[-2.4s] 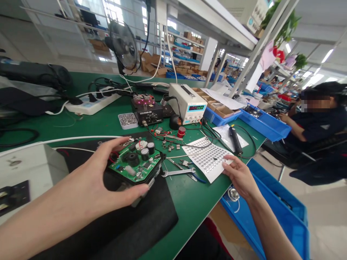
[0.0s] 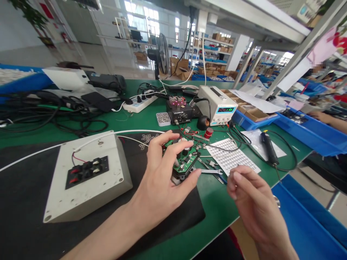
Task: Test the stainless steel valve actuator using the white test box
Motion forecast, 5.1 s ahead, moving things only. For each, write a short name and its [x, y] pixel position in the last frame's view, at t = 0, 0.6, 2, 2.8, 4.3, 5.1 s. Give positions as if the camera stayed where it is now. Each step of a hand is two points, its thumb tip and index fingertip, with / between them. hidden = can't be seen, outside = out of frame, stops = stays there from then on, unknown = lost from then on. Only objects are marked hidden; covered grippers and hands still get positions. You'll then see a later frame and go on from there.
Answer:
metal tweezers: [211, 170] hidden [206, 165] [220, 184] [237, 163] [236, 165]
left hand: [193, 168]/[191, 146] [191, 167]/[197, 165] [189, 163]/[194, 165] [188, 163]/[192, 166] [190, 168]/[193, 172] [191, 170]/[194, 169]
right hand: [236, 173]/[234, 173] [204, 167]/[205, 173] [208, 163]/[207, 164] [212, 163]/[215, 163] [220, 168]/[218, 165] [220, 168]/[219, 167]

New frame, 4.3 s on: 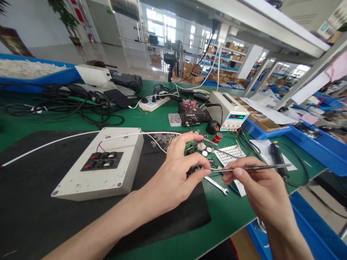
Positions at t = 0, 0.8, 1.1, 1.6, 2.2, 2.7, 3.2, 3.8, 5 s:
valve actuator with green circuit board: [198, 159] [198, 159] [199, 162] [199, 179] [191, 181] [182, 196] [186, 218] [183, 201] [183, 206]
metal tweezers: [250, 168] [249, 170] [240, 168] [243, 172] [235, 179] [228, 192] [234, 225] [225, 198] [237, 202]
small round sticker: [211, 170] [211, 172] [213, 171] [211, 176] [195, 186] [184, 201] [192, 244] [195, 205] [186, 211]
left hand: [205, 168]/[208, 172] [205, 170]/[208, 169] [211, 184]/[202, 143] [191, 197]/[205, 153] [189, 203]/[187, 157] [181, 237]/[175, 166] outside/[165, 190] [192, 234]/[154, 189] [178, 220]/[162, 183]
right hand: [233, 171]/[231, 168] [233, 171]/[232, 170] [232, 166]/[230, 170] [232, 169]/[230, 170] [219, 176]/[219, 176] [209, 188]/[211, 189] [217, 227]/[219, 231] [211, 196]/[215, 201] [210, 207]/[215, 202]

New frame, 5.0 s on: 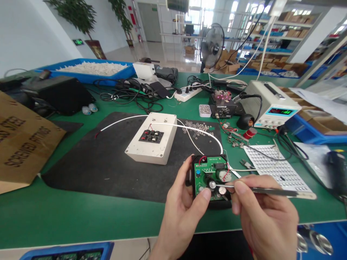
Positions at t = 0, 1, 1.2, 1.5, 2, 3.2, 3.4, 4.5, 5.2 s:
metal tweezers: [266, 191] [270, 195] [270, 197] [271, 200] [272, 200] [274, 204] [275, 202] [273, 201] [292, 213]
left hand: [206, 189]/[193, 159] [209, 190]/[193, 159] [209, 188]/[193, 158] [208, 187]/[193, 158] [209, 189]/[194, 158] [208, 189]/[193, 158] [207, 188]/[194, 158] [207, 189]/[194, 158] [210, 182]/[195, 160]
right hand: [235, 188]/[241, 185] [233, 188]/[240, 189] [233, 188]/[239, 190] [233, 190]/[241, 193] [234, 190]/[242, 192] [235, 191]/[241, 193] [234, 187]/[240, 191] [235, 188]/[239, 190] [252, 193]/[262, 196]

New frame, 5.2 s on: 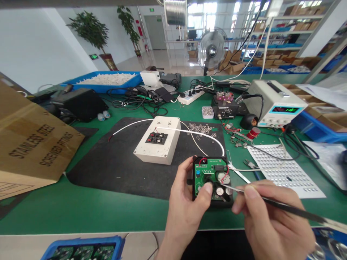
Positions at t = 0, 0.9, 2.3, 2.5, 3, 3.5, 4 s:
valve actuator with green circuit board: [211, 181] [209, 181] [211, 184] [212, 185] [237, 189] [217, 183] [209, 178]
metal tweezers: [282, 206] [264, 200] [269, 207] [293, 218] [291, 208] [278, 201] [244, 181]
left hand: [208, 178]/[195, 159] [195, 180]/[192, 159] [208, 183]/[196, 160] [207, 182]/[195, 160] [263, 207]/[225, 165] [228, 191]/[202, 161] [208, 174]/[195, 155]
right hand: [246, 188]/[254, 190] [229, 194]/[230, 189] [229, 193]/[232, 195] [250, 196]/[255, 198] [266, 191]/[274, 191] [249, 180]/[259, 183] [253, 182]/[254, 175]

